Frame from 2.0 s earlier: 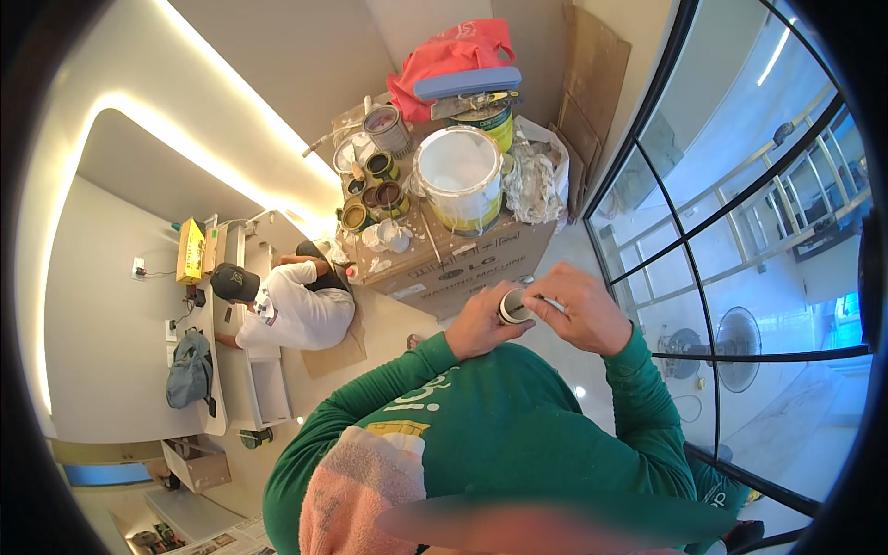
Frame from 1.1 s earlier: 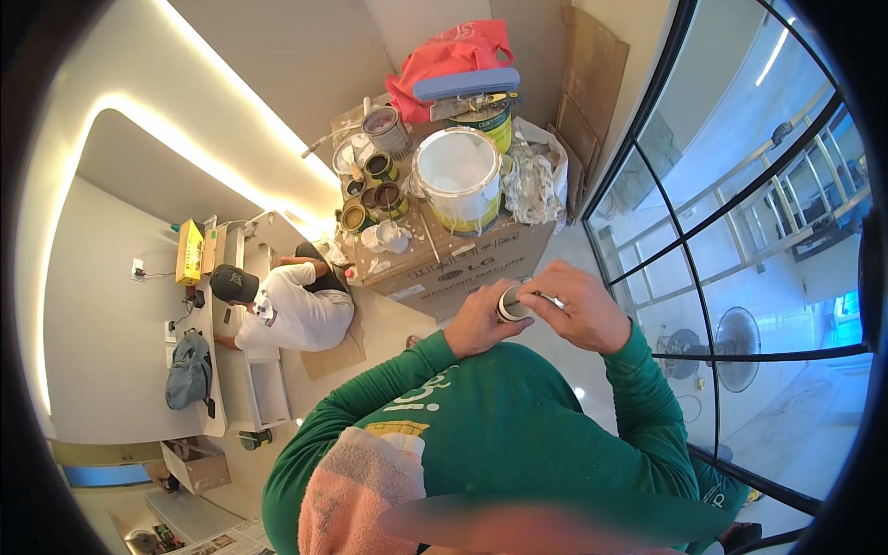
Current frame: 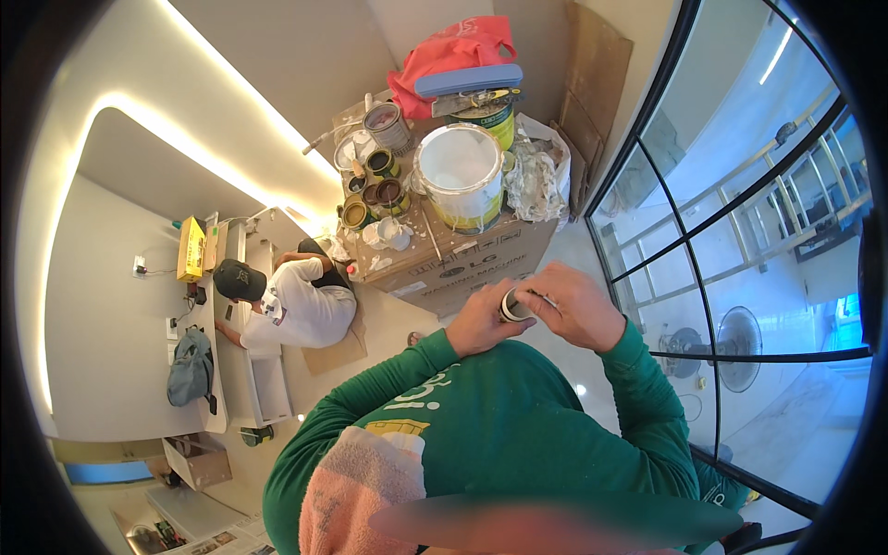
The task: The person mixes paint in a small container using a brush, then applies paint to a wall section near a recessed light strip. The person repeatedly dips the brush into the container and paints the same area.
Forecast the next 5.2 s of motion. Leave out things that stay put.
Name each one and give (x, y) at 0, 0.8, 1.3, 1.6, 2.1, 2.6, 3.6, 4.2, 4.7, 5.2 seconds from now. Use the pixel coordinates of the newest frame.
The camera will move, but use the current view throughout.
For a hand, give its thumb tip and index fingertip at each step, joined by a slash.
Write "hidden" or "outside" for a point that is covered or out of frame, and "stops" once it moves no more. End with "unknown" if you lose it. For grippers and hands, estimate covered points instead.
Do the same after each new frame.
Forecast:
thin dark-handled paintbrush: (541, 297) (542, 303) (541, 305) (540, 311) (540, 311) (540, 298) (535, 312) (533, 313) (530, 316) (534, 309)
left hand: (531, 326)/(527, 292) (529, 330)/(529, 296) (529, 328)/(526, 299) (530, 327)/(530, 295) (531, 327)/(530, 296) (530, 327)/(529, 294) (518, 337)/(521, 300) stops
right hand: (526, 303)/(524, 295) (526, 308)/(525, 304) (525, 307)/(523, 302) (525, 311)/(524, 304) (524, 312)/(524, 305) (523, 302)/(525, 297) (529, 318)/(530, 309) (525, 319)/(528, 311) stops

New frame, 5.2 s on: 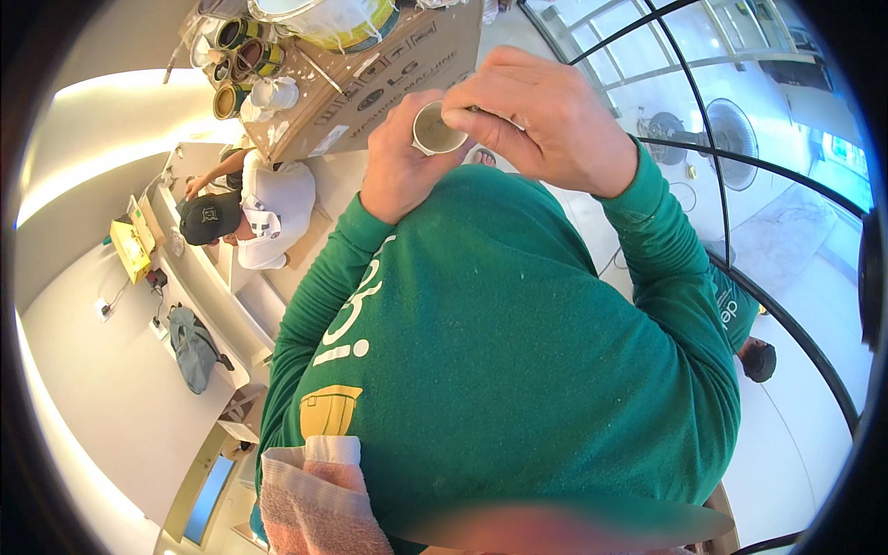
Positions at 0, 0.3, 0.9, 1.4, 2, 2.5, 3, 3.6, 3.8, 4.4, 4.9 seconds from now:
thin dark-handled paintbrush: (470, 110) (463, 118) (466, 115) (464, 117) (470, 103) (502, 89) (470, 118) (464, 134) (467, 128) (470, 115) (471, 119)
right hand: (459, 129)/(453, 117) (459, 129)/(455, 120) (459, 137)/(457, 125) (459, 133)/(459, 124) (460, 126)/(461, 116) (514, 80)/(511, 70) (461, 134)/(465, 121) (461, 141)/(462, 133) stops

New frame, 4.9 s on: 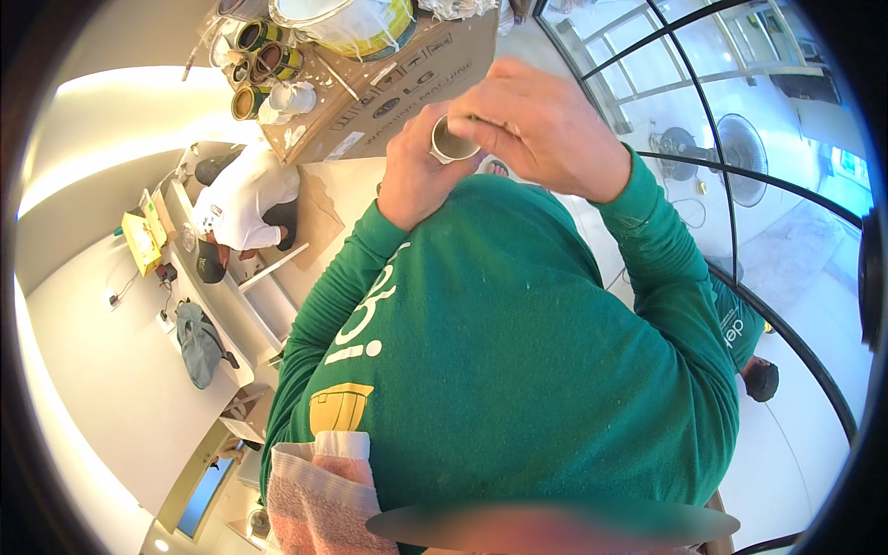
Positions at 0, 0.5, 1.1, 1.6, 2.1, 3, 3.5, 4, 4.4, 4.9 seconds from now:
open-ended sealant tube: (452, 140) (452, 138) (454, 132) (447, 121) (430, 114) (414, 122) stops
thin dark-handled paintbrush: (470, 118) (469, 122) (470, 107) (517, 72) (531, 35) (503, 25) (501, 43) (497, 32) (508, 30) (494, 28)
left hand: (478, 156)/(463, 108) (478, 156)/(464, 109) (480, 151)/(462, 103) (477, 137)/(451, 100) (462, 127)/(436, 100) (446, 132)/(419, 105) (448, 135)/(421, 108) stops
right hand: (460, 137)/(459, 125) (462, 132)/(461, 119) (464, 116)/(462, 109) (581, 47)/(556, 44) (620, 23)/(592, 23) (513, 35)/(507, 27) (511, 47)/(509, 41) (505, 41)/(505, 37) (518, 45)/(515, 39) (505, 46)/(501, 39)

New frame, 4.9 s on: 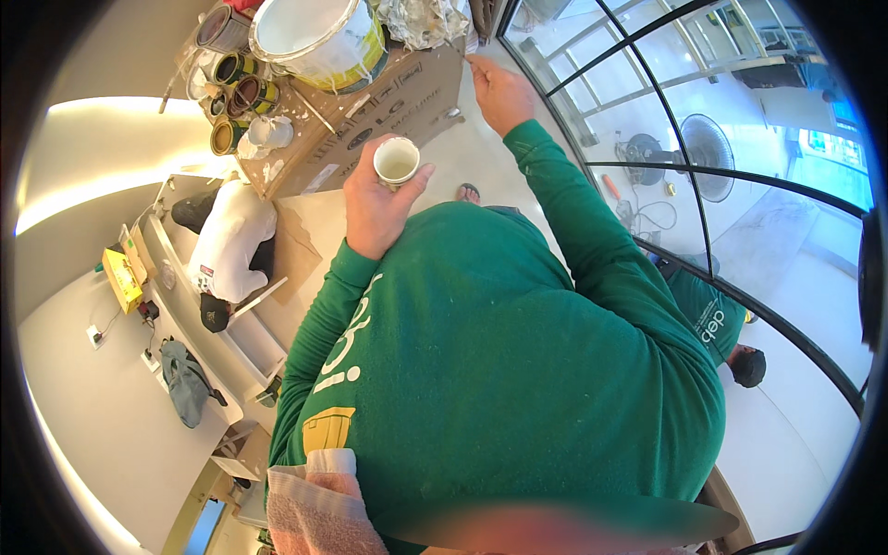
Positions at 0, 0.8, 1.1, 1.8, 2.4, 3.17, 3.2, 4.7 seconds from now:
open-ended sealant tube: (395, 161) (399, 167) (398, 168) (299, 141) (205, 15) outside outside outside
thin dark-handled paintbrush: (465, 57) (472, 61) (470, 82) (468, 69) (495, 114) (492, 172) (492, 169) (467, 52)
left hand: (429, 170)/(403, 145) (430, 177)/(406, 150) (429, 177)/(405, 152) (299, 135)/(277, 112) outside outside outside (310, 169)/(306, 141)
right hand: (476, 75)/(472, 67) (483, 78)/(482, 69) (479, 91)/(477, 82) (482, 84)/(481, 74) (499, 128)/(502, 119) (503, 193)/(508, 185) (502, 192)/(507, 185) (475, 58)/(478, 55)

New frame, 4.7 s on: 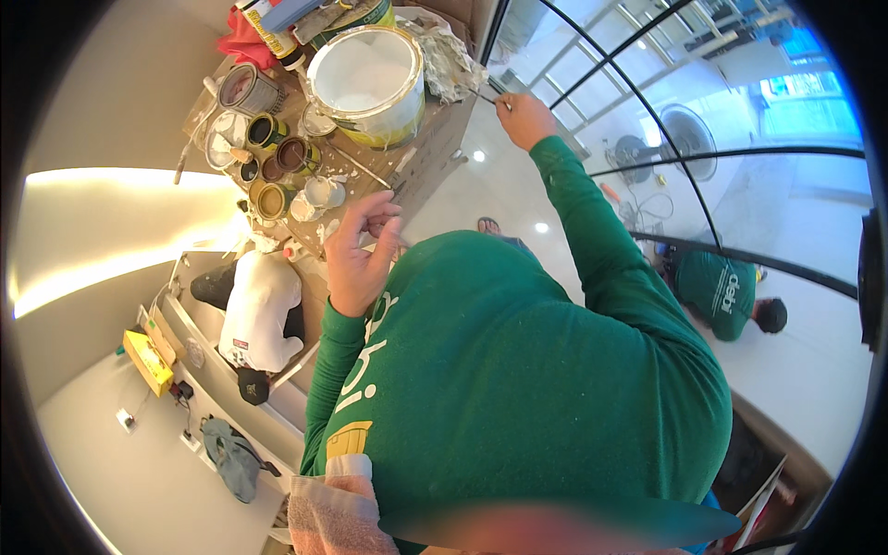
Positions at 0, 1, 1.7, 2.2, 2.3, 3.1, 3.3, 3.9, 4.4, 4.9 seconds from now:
thin dark-handled paintbrush: (488, 99) (520, 154) (444, 171) (395, 155) (386, 151) (369, 149) (372, 161) stops
thin white-handled paintbrush: (361, 166) (361, 166) (361, 166) (361, 166) (361, 166) (361, 166) (361, 166) (363, 162) (363, 205) (436, 213)
left hand: (395, 221)/(386, 196) (451, 292)/(450, 300) (404, 271)/(396, 278) (383, 272)/(382, 273) (382, 274)/(380, 275) (379, 291)/(380, 292) (379, 289)/(379, 290) (378, 284)/(379, 285) (345, 225)/(350, 206) (385, 207)/(387, 191)
right hand: (498, 103)/(496, 100) (529, 161)/(520, 157) (487, 172)/(468, 169) (425, 173)/(420, 159) (415, 171)/(410, 153) (391, 171)/(394, 144) (389, 181)/(394, 153) (395, 174)/(400, 169) (432, 224)/(433, 218) (484, 219)/(480, 216)

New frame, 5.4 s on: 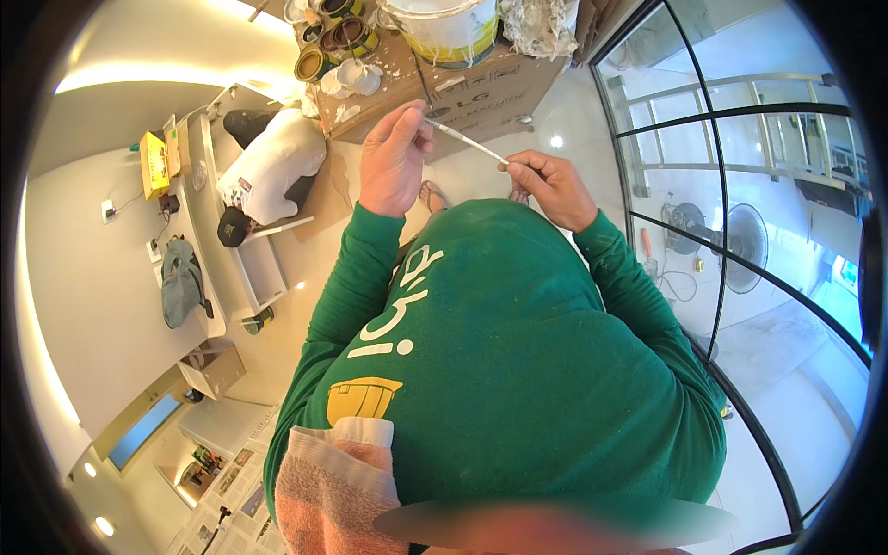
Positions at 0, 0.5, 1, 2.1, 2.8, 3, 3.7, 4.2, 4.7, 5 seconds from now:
thin white-handled paintbrush: (466, 140) (461, 130) (445, 132) (445, 129) (446, 131) (447, 133) (440, 136) (430, 127) (439, 135) (429, 137)
left hand: (406, 115)/(418, 104) (391, 108)/(403, 98) (374, 116)/(386, 107) (372, 115)/(381, 111) (372, 111)/(379, 113) (373, 111)/(381, 116) (367, 105)/(376, 111) (349, 105)/(359, 109) (365, 110)/(376, 115) (362, 113)/(372, 119)
right hand: (510, 173)/(501, 169) (510, 158)/(503, 157) (504, 154)/(496, 156) (510, 147)/(503, 152) (513, 151)/(507, 161) (512, 153)/(506, 166) (506, 161)/(502, 184) (504, 161)/(498, 158) (477, 151)/(478, 123) (471, 157)/(468, 149)

